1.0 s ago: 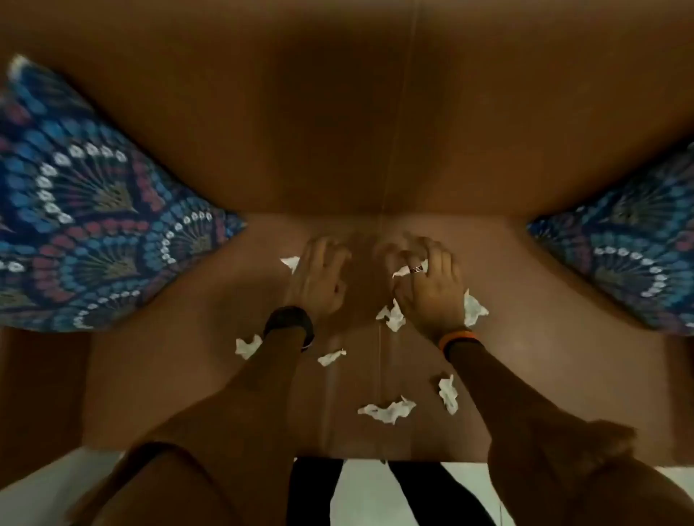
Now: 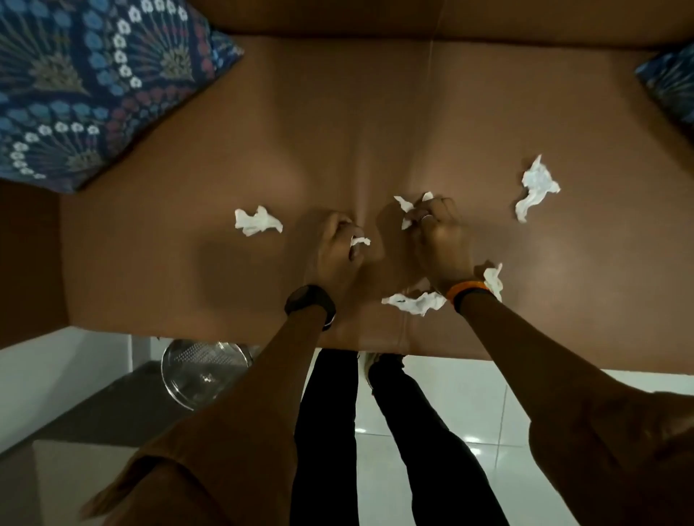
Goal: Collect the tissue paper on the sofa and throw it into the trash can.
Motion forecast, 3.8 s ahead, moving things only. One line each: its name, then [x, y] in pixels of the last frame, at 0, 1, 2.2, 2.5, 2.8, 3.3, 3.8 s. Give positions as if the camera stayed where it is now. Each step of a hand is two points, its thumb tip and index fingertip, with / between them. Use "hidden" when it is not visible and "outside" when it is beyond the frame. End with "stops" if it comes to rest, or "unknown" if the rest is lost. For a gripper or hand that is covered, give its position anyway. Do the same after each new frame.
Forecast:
crumpled white tissue: [412, 207] [205, 377] hidden hidden hidden hidden hidden
crumpled white tissue: [359, 241] [191, 380] hidden hidden hidden hidden hidden
crumpled white tissue: [258, 221] hidden [434, 237] [538, 213] [476, 226] [205, 359] hidden
crumpled white tissue: [537, 187] [537, 187] [537, 187] [552, 178] [485, 213] [194, 350] [206, 352]
crumpled white tissue: [414, 303] hidden [460, 284] [480, 264] [477, 258] [220, 362] [214, 354]
left hand: [353, 247]/[358, 243] [222, 369]/[208, 349] [430, 241]/[435, 236] [547, 209]/[542, 203] [474, 225]/[474, 225] [202, 368]/[198, 366] [210, 360]/[194, 345]
right hand: [427, 227]/[419, 226] [225, 374]/[220, 358] [479, 306]/[479, 297] [492, 301]/[488, 286] [497, 276]/[488, 262] [237, 362]/[230, 359] [216, 358]/[218, 346]

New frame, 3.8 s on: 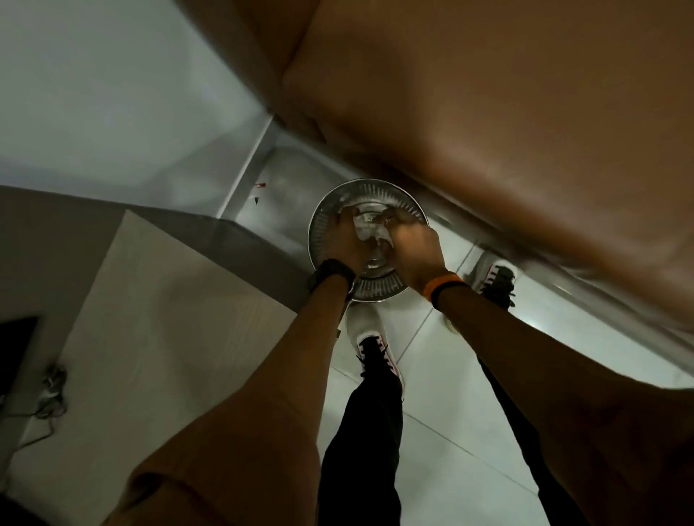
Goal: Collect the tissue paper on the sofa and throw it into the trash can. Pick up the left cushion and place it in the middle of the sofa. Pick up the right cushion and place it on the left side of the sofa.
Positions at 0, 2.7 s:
left hand: [373, 235]/[356, 209] outside
right hand: [386, 236]/[387, 224] outside

